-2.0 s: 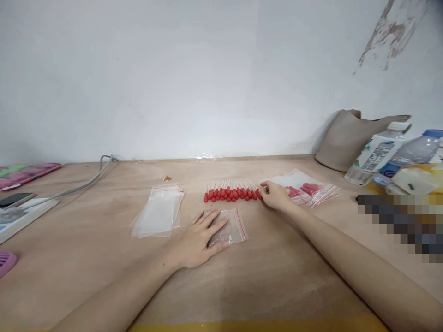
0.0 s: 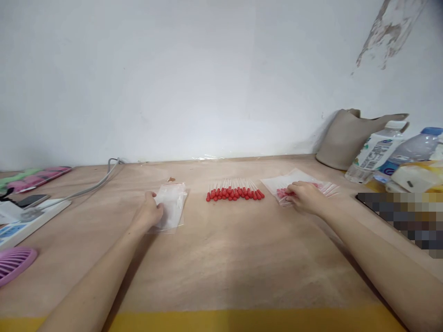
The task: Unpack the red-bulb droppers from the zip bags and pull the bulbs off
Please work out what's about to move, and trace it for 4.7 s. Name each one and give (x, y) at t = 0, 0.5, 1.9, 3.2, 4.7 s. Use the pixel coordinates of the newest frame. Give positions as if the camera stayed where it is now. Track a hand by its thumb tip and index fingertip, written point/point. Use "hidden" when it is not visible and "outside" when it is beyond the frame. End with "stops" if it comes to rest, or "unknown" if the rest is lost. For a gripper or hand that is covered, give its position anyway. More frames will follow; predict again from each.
clear zip bag: (282, 190) (284, 192) (233, 230) (239, 228) (237, 222)
left hand: (161, 202)/(155, 195) (164, 197)/(169, 189) (225, 231)/(219, 221) (224, 225)/(224, 220) (219, 223)/(220, 221)
right hand: (288, 197)/(287, 196) (290, 198)/(298, 203) (238, 222)/(238, 215) (228, 246)/(223, 221) (234, 214)/(227, 216)

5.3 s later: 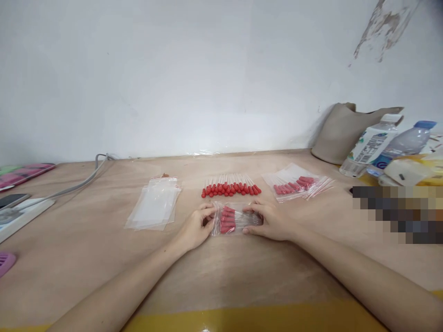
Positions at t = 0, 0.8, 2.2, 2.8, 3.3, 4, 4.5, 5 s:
bunch of red-bulb droppers: (228, 215) (226, 218) (193, 184) (196, 188) (197, 188) (199, 192) stops
left hand: (219, 220)/(227, 212) (228, 225)/(230, 223) (196, 186)/(194, 183) (200, 189)/(197, 183) (204, 188)/(200, 186) (198, 190)/(196, 189) (228, 232)/(236, 216) (226, 232)/(234, 223)
right hand: (246, 231)/(244, 212) (244, 229)/(245, 220) (246, 229)/(242, 217) (247, 229)/(244, 218) (247, 229)/(244, 217) (248, 230)/(244, 214) (244, 224)/(240, 221) (245, 225)/(239, 218)

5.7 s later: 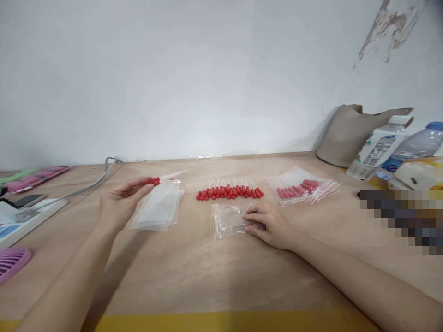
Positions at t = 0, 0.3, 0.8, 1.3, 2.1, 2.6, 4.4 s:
clear zip bag: (232, 220) (232, 221) (232, 221) (232, 221) (233, 223) (235, 224) (163, 200)
clear zip bag: (289, 188) (289, 188) (289, 188) (289, 188) (289, 188) (289, 188) (291, 179)
bunch of red-bulb droppers: (156, 181) (193, 183) (203, 190) (197, 192) stops
left hand: (154, 185)/(153, 178) (194, 189)/(199, 185) (202, 194)/(208, 187) (204, 195)/(202, 188) (210, 195)/(208, 188) (226, 239)/(233, 216) (155, 205)/(159, 201)

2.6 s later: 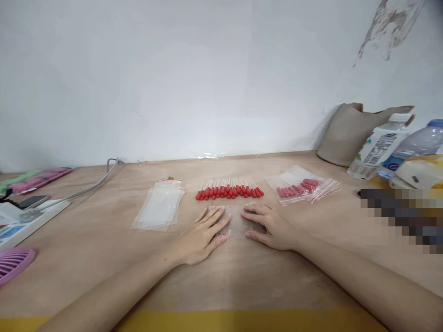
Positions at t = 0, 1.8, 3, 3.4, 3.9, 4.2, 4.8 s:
clear zip bag: (235, 223) (165, 200) (161, 202) stops
clear zip bag: (289, 187) (291, 179) (219, 226) (217, 230) stops
left hand: (226, 239)/(233, 216) (156, 205)/(160, 201) (222, 226)/(229, 214) (231, 221)/(237, 223) (229, 218)/(231, 223) (230, 219)/(237, 221) (225, 217)/(230, 222)
right hand: (248, 235)/(241, 216) (293, 181)/(302, 182) (231, 226)/(238, 212) (229, 228)/(236, 215) (234, 227)/(239, 217) (233, 229)/(240, 221) (239, 228)/(234, 229)

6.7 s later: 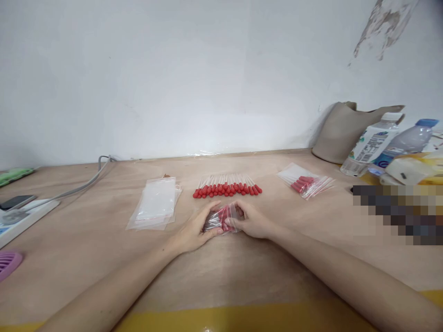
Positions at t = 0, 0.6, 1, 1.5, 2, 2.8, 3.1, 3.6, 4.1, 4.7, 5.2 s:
bunch of red-bulb droppers: (226, 215) (228, 213) (229, 212) (232, 213) (242, 204) (256, 180) (254, 186) (258, 188) stops
bunch of red-bulb droppers: (226, 226) (227, 225) (228, 224) (229, 223) (229, 223) (229, 223) (229, 223) (229, 223) (229, 223) (229, 228) (245, 217)
right hand: (227, 220)/(227, 214) (225, 213)/(225, 212) (225, 209)/(225, 212) (231, 210)/(231, 214) (243, 201)/(242, 203) (262, 186)/(254, 180) (258, 189)/(250, 184) (254, 195)/(254, 181) (249, 206)/(249, 206) (235, 237)/(237, 227) (247, 225)/(247, 214)

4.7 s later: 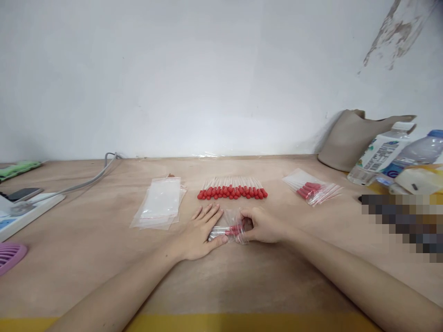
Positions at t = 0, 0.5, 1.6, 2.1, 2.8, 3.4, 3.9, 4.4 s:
clear zip bag: (228, 228) (230, 227) (216, 226) (216, 226) (215, 225) (216, 225) (216, 226) (226, 226)
bunch of red-bulb droppers: (234, 231) (251, 221) (205, 206) (194, 191) (191, 190) (193, 192) stops
left hand: (226, 239)/(224, 210) (224, 241)/(224, 211) (210, 200)/(207, 200) (200, 191)/(198, 188) (201, 187)/(196, 185) (199, 185)/(196, 184) (199, 187)/(196, 187) (222, 236)/(227, 213)
right hand: (239, 240)/(242, 230) (252, 228)/(252, 217) (231, 240)/(223, 231) (235, 241)/(230, 237) (235, 240)/(230, 237) (235, 240)/(230, 237) (237, 238)/(232, 235) (236, 233)/(227, 219)

